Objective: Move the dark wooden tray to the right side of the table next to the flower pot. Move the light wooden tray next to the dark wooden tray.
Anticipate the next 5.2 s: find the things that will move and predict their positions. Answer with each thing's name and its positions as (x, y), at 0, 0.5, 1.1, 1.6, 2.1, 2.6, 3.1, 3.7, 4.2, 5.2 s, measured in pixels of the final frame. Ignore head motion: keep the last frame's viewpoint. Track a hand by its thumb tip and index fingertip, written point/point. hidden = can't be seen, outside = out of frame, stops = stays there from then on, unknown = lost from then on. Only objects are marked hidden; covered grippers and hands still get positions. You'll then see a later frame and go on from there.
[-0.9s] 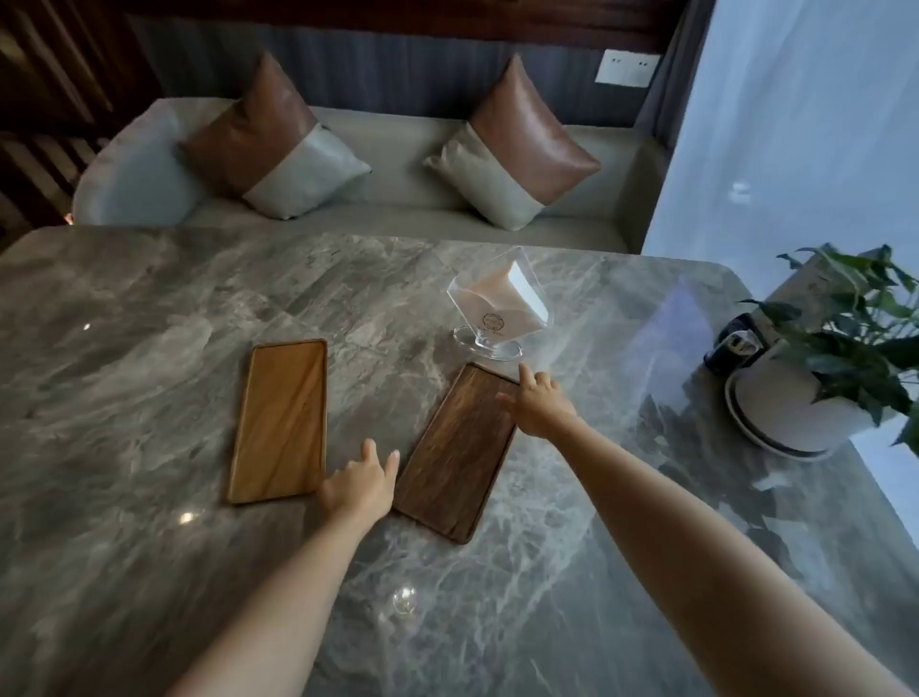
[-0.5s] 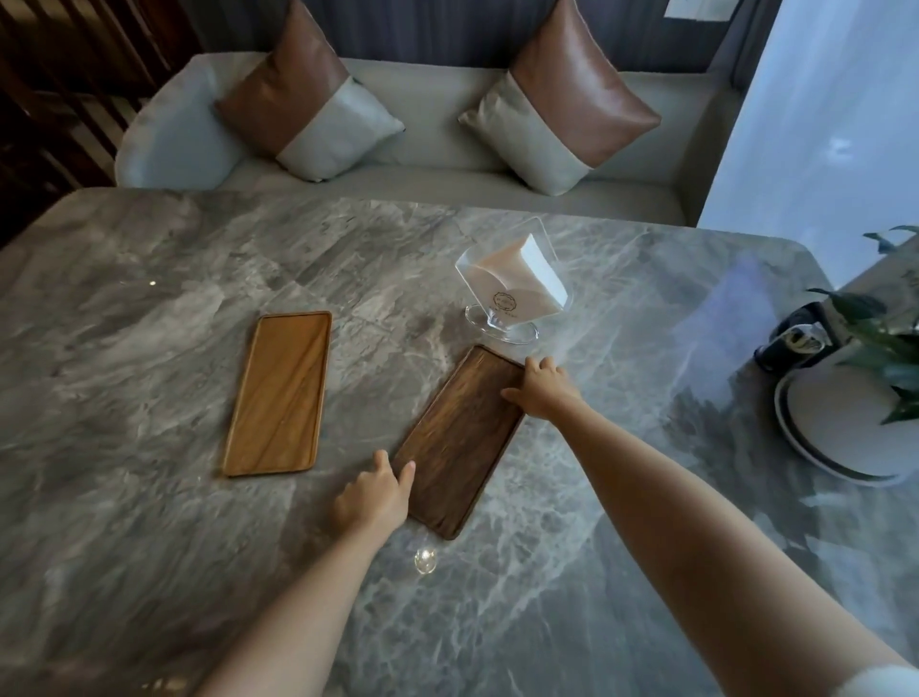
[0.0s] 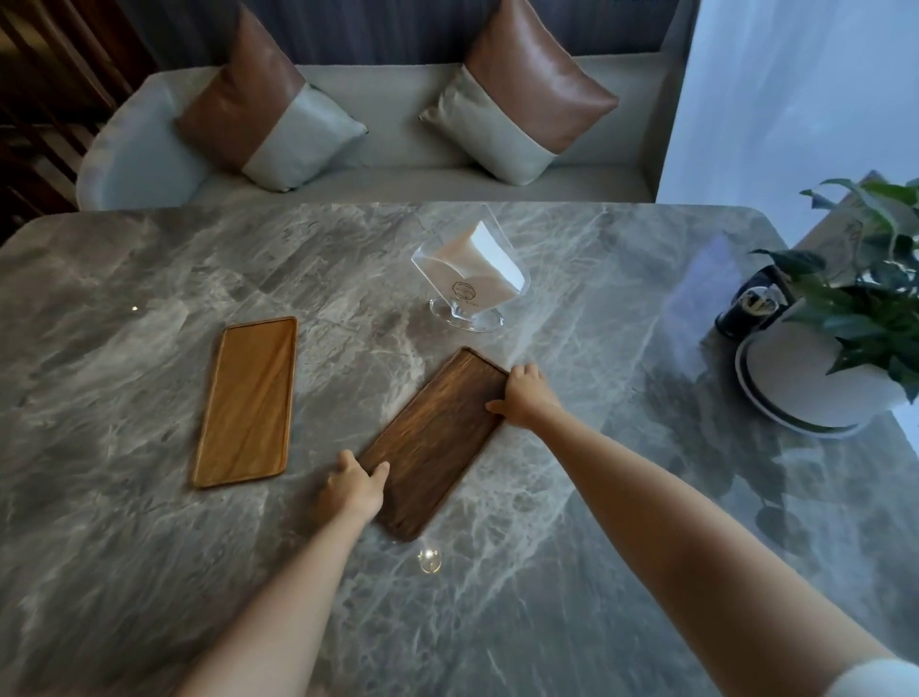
dark wooden tray: (435, 443) (521, 457) (640, 438) (688, 415) (696, 410) (699, 397) stops
light wooden tray: (248, 401) (248, 401) (248, 401) (248, 401) (248, 401) (248, 401) (248, 401) (248, 401) (252, 406) (381, 405)
left hand: (382, 462)/(350, 463) (472, 433)/(433, 412) (610, 406)/(603, 340) (677, 373)/(689, 318) (699, 362)/(705, 313) (568, 366)/(558, 316) (285, 415)/(237, 386) (198, 463)/(175, 476) (209, 452)/(191, 468) (347, 390)/(304, 363)
right hand: (486, 401)/(518, 370) (598, 478)/(625, 463) (701, 519)/(728, 493) (714, 496)/(773, 475) (717, 485)/(789, 477) (663, 403)/(722, 373) (380, 355)/(408, 295) (255, 346)/(264, 303) (258, 341)/(282, 313) (456, 397)/(487, 404)

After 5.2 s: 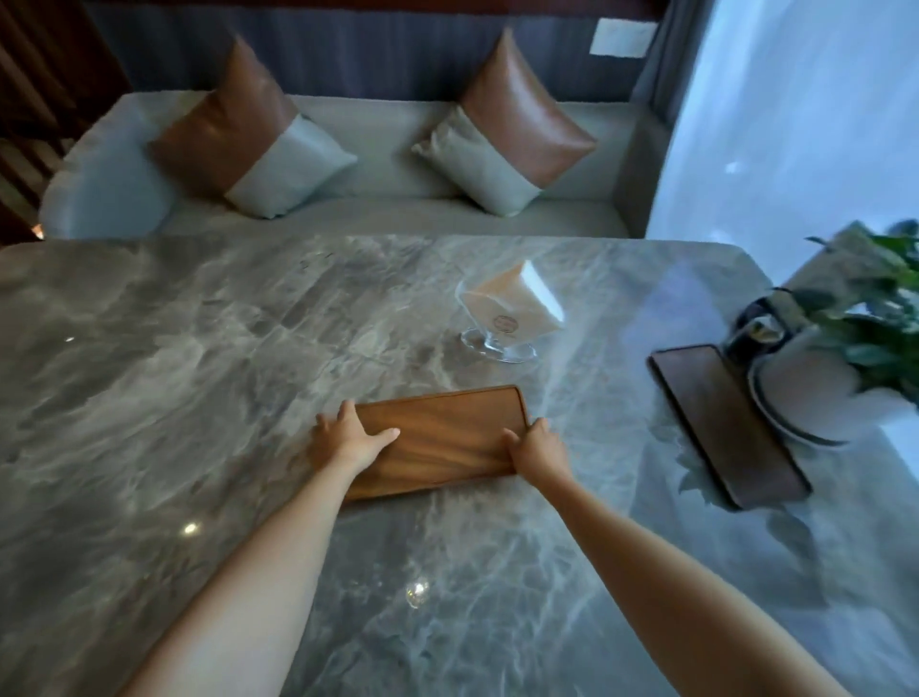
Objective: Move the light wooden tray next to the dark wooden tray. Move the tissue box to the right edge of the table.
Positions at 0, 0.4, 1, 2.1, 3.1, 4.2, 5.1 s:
light wooden tray: (431, 441) (560, 451) (632, 447) (654, 421) stops
clear acrylic tissue holder: (510, 308) (510, 308) (510, 308) (510, 308) (506, 303) (601, 454) outside
left hand: (398, 427)/(345, 401) (539, 408)/(497, 363) (629, 382)/(615, 342) (595, 347)/(590, 307) (489, 317)/(482, 256) (580, 471)/(567, 407) outside
right hand: (508, 430)/(534, 435) (640, 495)/(654, 502) (683, 530)/(664, 535) (666, 389)/(675, 393) (534, 327)/(545, 270) (646, 491)/(653, 418) outside

